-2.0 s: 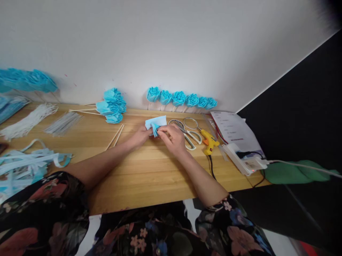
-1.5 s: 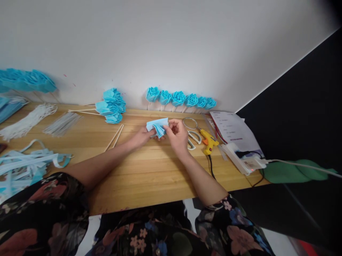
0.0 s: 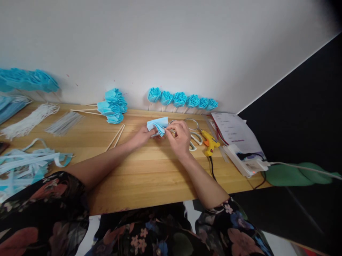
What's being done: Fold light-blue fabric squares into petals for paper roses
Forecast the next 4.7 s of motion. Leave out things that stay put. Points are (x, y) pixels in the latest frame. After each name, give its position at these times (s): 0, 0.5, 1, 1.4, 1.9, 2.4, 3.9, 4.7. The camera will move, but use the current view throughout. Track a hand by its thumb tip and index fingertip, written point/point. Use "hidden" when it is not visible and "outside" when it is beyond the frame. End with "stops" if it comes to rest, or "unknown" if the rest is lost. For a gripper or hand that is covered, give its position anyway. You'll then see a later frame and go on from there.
right hand: (165, 128)/(166, 130) (161, 130)/(162, 127) (166, 127)/(169, 122) (165, 128)/(167, 129) (165, 129)/(164, 131) (162, 132)/(160, 127) (167, 126)/(169, 128) (157, 134)/(158, 137)

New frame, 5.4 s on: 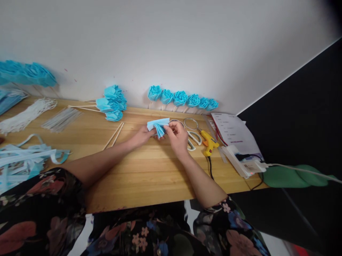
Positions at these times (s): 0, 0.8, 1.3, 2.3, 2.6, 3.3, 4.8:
right hand: (165, 126)/(167, 127) (167, 125)/(168, 126) (160, 131)/(160, 135) (166, 125)/(168, 124) (165, 128)/(164, 129) (166, 125)/(169, 121) (167, 126)/(169, 123)

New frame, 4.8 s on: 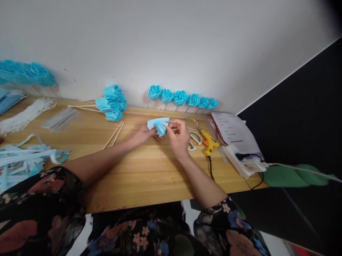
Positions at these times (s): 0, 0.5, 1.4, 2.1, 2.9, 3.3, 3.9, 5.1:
right hand: (166, 126)/(169, 123) (156, 134)/(154, 132) (169, 124)/(167, 127) (169, 124)/(168, 118) (164, 126)/(164, 125) (165, 125)/(168, 124) (168, 124)/(166, 126) (167, 126)/(164, 126)

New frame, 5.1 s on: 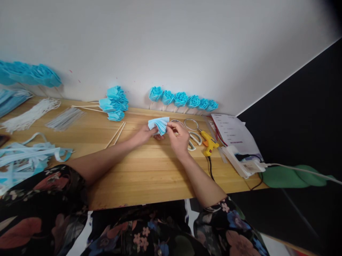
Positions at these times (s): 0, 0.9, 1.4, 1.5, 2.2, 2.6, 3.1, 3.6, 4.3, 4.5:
right hand: (168, 126)/(165, 126) (167, 124)/(170, 122) (169, 125)/(167, 127) (169, 125)/(167, 127) (167, 126)/(168, 122) (167, 125)/(168, 122) (162, 130)/(158, 131) (167, 125)/(170, 121) (170, 124)/(168, 125) (169, 124)/(170, 124)

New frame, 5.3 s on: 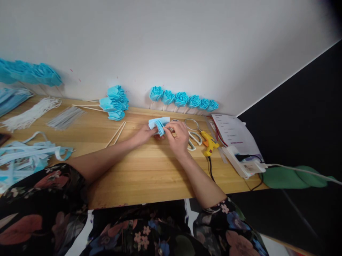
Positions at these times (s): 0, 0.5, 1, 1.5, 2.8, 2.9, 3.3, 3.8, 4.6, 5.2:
right hand: (164, 128)/(163, 130) (166, 126)/(169, 123) (169, 124)/(169, 129) (170, 123)/(170, 126) (167, 125)/(169, 129) (168, 124)/(169, 129) (170, 124)/(167, 126) (170, 126)/(168, 127) (163, 129)/(160, 124) (168, 124)/(167, 124)

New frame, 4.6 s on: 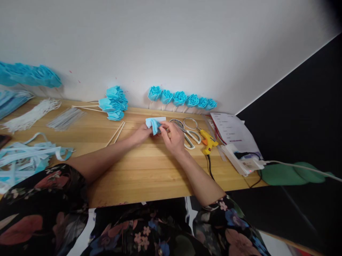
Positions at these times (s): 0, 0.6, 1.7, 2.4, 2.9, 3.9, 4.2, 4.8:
stack of light-blue fabric squares: (155, 124) (158, 126) (160, 127) (161, 127) (160, 127) (162, 130) (164, 131) (163, 127)
left hand: (160, 128)/(162, 129) (162, 126)/(163, 130) (163, 129)/(163, 134) (159, 127)/(157, 126) (159, 130)/(159, 121) (162, 127)/(159, 129) (162, 129)/(162, 130) (155, 117)/(163, 126)
right hand: (161, 128)/(158, 123) (166, 123)/(165, 124) (166, 123)/(166, 116) (160, 129)/(167, 110) (162, 131)/(161, 126) (164, 131)/(162, 125) (167, 132)/(163, 128) (167, 129)/(164, 124)

